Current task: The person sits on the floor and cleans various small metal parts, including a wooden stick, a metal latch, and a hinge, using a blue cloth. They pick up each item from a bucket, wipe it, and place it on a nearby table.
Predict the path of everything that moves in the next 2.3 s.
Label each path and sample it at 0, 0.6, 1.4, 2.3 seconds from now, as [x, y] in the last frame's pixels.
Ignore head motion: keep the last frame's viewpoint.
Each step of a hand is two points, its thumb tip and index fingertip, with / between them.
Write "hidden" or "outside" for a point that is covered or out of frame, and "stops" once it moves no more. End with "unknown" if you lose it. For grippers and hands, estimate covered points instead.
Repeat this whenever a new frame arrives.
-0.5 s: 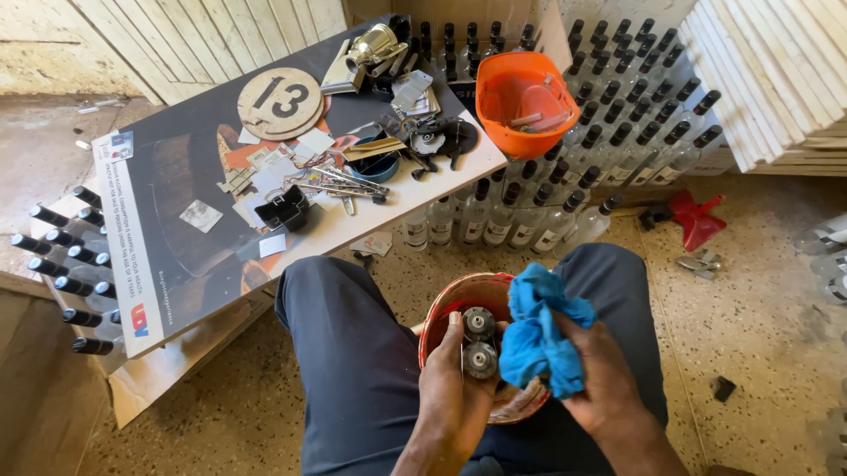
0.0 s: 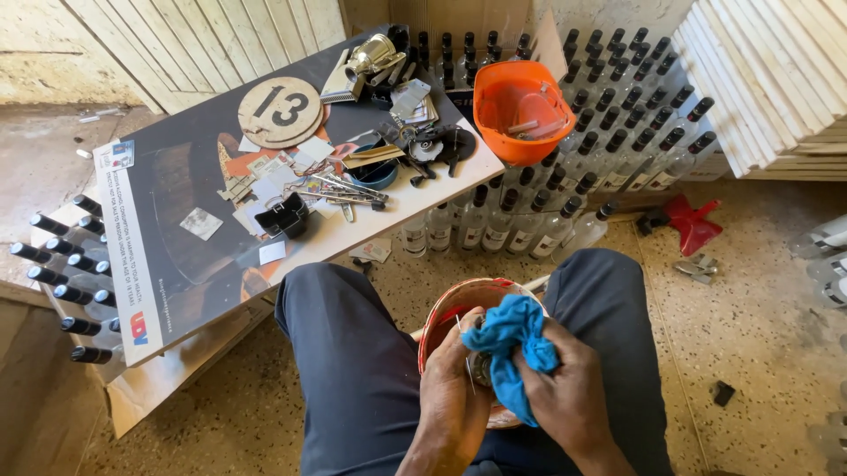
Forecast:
blue cloth: [513, 348] [531, 372] [560, 331] [628, 312]
metal part with two round wheels: [479, 354] [482, 341] [460, 293] [388, 179]
left hand: [473, 320]/[486, 305] [463, 314]/[474, 296] [441, 270]/[450, 253] [383, 162]/[386, 166]
right hand: [511, 344]/[498, 331] [525, 375]/[518, 342] [565, 327]/[553, 324] [628, 296]/[631, 303]

